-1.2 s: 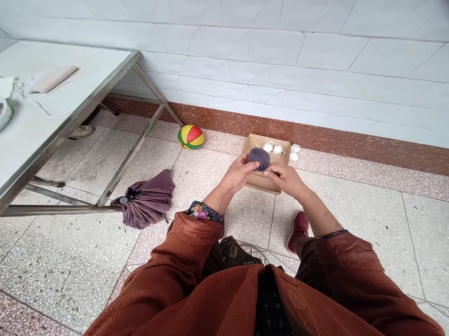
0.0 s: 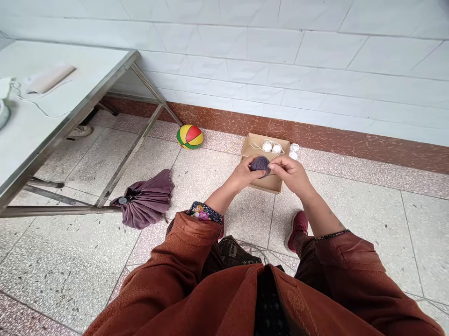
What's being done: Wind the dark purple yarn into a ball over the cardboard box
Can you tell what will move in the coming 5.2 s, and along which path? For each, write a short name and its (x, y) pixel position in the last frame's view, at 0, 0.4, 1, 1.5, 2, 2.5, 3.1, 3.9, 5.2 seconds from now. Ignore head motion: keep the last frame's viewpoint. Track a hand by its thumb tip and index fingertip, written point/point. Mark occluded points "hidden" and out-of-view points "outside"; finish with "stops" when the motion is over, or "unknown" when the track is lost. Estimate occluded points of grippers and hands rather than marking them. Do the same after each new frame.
dark purple yarn ball: (260, 166) (270, 172) (267, 175) (259, 159) (269, 175) (260, 163) (269, 174) (267, 173) (265, 164)
left hand: (268, 171)/(264, 160) (267, 173)/(276, 160) (272, 179)/(273, 165) (261, 162)/(261, 153) (271, 172)/(272, 166) (254, 158)/(262, 156) (270, 172)/(270, 161) (273, 174)/(271, 167) (265, 170)/(268, 157)

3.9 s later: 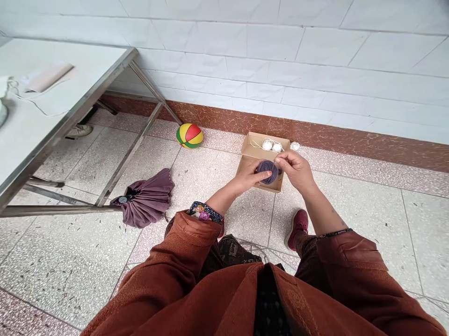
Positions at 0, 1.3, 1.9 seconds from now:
dark purple yarn ball: (267, 172) (266, 162) (269, 174)
left hand: (273, 173)/(271, 166) (265, 168)/(268, 156) (271, 176)/(273, 162)

